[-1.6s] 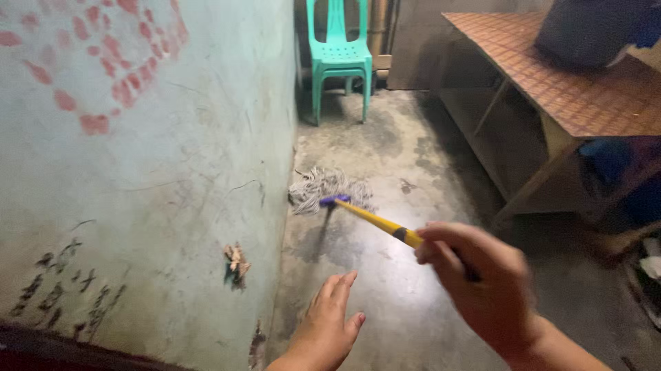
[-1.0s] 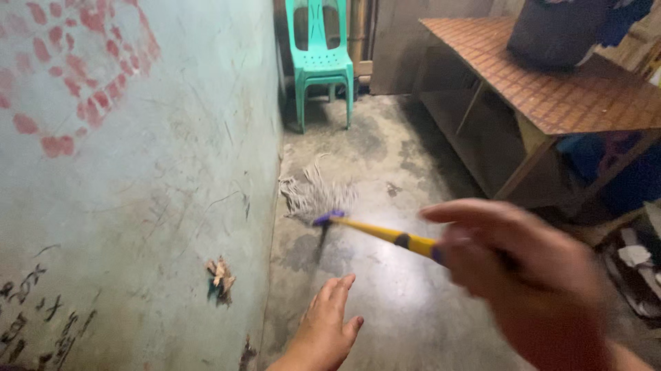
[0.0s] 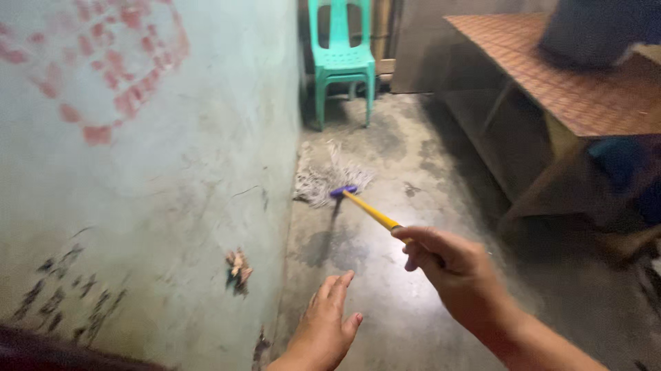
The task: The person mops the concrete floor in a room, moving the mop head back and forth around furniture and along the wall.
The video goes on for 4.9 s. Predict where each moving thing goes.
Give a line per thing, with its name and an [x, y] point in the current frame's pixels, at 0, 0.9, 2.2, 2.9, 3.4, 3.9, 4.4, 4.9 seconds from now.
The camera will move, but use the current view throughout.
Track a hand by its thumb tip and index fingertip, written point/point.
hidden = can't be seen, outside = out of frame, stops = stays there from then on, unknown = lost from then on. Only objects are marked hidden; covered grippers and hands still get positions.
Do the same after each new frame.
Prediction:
string mop with yellow handle: [358, 202] [354, 197] [337, 206] [371, 242] [347, 204] [357, 198] [385, 238] [355, 189]
left hand: [359, 319]/[348, 273] [349, 317]/[337, 274] [336, 318]/[324, 275] [378, 312]/[370, 264] [341, 315]/[330, 273] [358, 307]/[347, 265] [377, 306]/[368, 260] [350, 312]/[339, 270]
right hand: [411, 255]/[397, 238] [412, 235]/[413, 213] [397, 238]/[391, 230] [524, 225]/[499, 220] [418, 223]/[405, 216] [408, 266]/[407, 259] [507, 255]/[486, 233] [409, 257]/[408, 250]

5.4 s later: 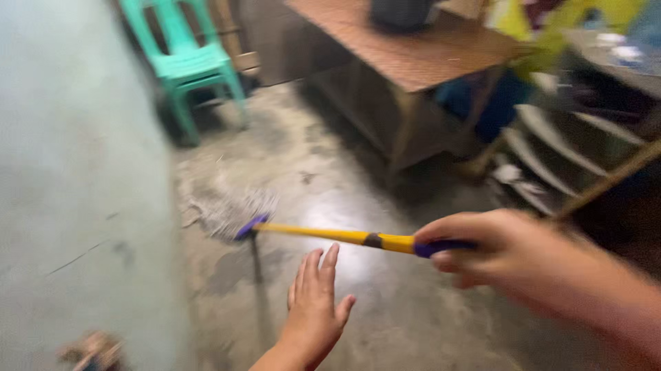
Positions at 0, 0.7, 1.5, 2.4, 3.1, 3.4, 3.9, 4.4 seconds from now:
string mop with yellow handle: [299, 231] [318, 221] [433, 209] [393, 136] [432, 141] [379, 121] [344, 109] [362, 94]
left hand: [351, 301]/[334, 247] [349, 262]/[356, 248] [469, 268]/[475, 258] [397, 219]/[397, 186] [429, 210]/[428, 166] [374, 189]/[366, 151] [343, 179]/[333, 146] [358, 158]/[351, 129]
right hand: [434, 262]/[425, 249] [466, 238]/[457, 238] outside [438, 197]/[440, 185] [564, 180]/[555, 175] [446, 143]/[447, 143] [385, 152]/[385, 144] [443, 98]/[442, 97]

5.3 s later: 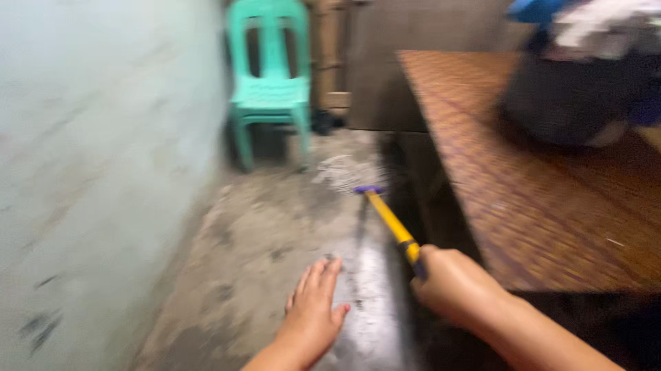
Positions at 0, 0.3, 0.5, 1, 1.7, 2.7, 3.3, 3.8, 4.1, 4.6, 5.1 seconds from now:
string mop with yellow handle: [380, 207] [401, 255] [376, 267] [217, 313] [356, 363] outside outside outside outside outside outside
left hand: [346, 308]/[336, 259] [437, 312]/[444, 284] [428, 319]/[423, 302] [277, 349]/[281, 328] outside outside outside outside outside outside outside
right hand: [417, 280]/[426, 271] outside/[495, 358] outside outside outside unknown

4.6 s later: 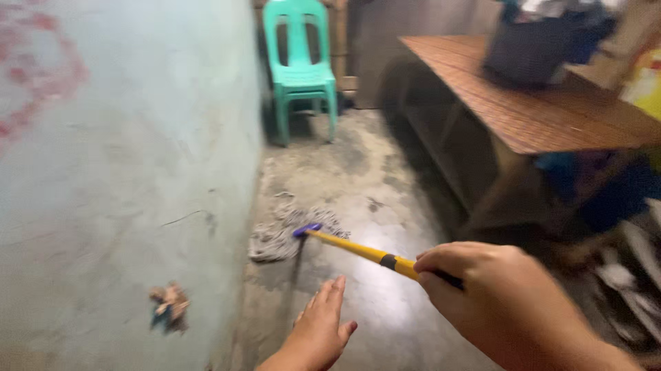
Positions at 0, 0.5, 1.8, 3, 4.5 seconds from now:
string mop with yellow handle: [335, 241] [325, 199] [333, 217] [319, 243] [406, 241]
left hand: [354, 326]/[339, 277] [323, 333]/[295, 290] [296, 341]/[266, 294] [259, 311]/[223, 253] [363, 290]/[347, 229]
right hand: [421, 278]/[421, 268] [398, 252]/[380, 240] [377, 272]/[373, 263] [363, 320]/[350, 314] [495, 223]/[484, 204]

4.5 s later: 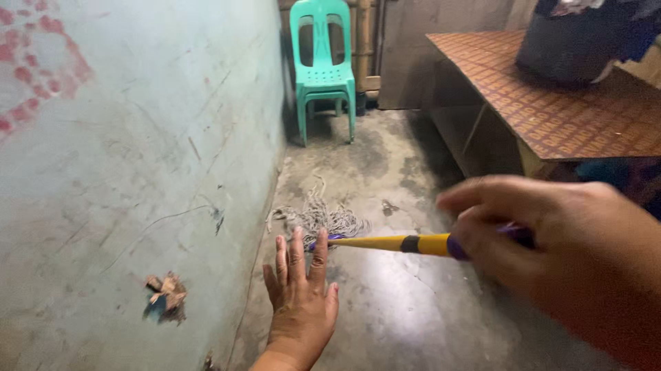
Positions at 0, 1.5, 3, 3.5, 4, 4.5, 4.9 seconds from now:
string mop with yellow handle: [359, 242] [189, 225] [267, 210] [294, 204] [214, 255] [264, 210] [220, 221]
left hand: [335, 289]/[319, 227] [202, 319]/[205, 255] [301, 238]/[277, 210] [256, 273]/[234, 243] [268, 277]/[253, 242] [238, 285]/[223, 247] [252, 285]/[238, 246]
right hand: [449, 230]/[446, 209] [224, 243]/[242, 230] [349, 178]/[348, 175] [338, 251]/[349, 228] [316, 229]/[308, 204] [305, 262]/[299, 253] [268, 238]/[263, 211]

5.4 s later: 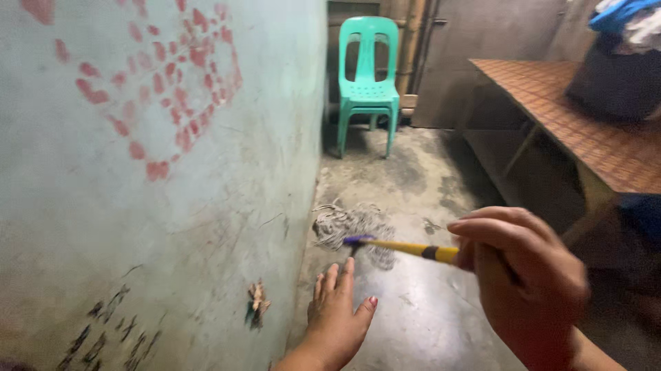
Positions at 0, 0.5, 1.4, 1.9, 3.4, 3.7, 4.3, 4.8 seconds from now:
string mop with yellow handle: [387, 245] [391, 218] [372, 211] [386, 227] [391, 235] [380, 212] [379, 224] [372, 238]
left hand: [372, 300]/[346, 259] [372, 304]/[342, 264] [360, 314]/[333, 277] [368, 308]/[344, 269] [372, 304]/[347, 267] [361, 309]/[336, 271] [365, 314]/[342, 276] [360, 315]/[337, 275]
right hand: [478, 231]/[461, 224] [431, 242]/[423, 230] [410, 252]/[409, 238] [454, 260]/[442, 245] [473, 224]/[466, 220] [432, 254]/[432, 243] [434, 242]/[442, 243] [445, 239]/[447, 246]

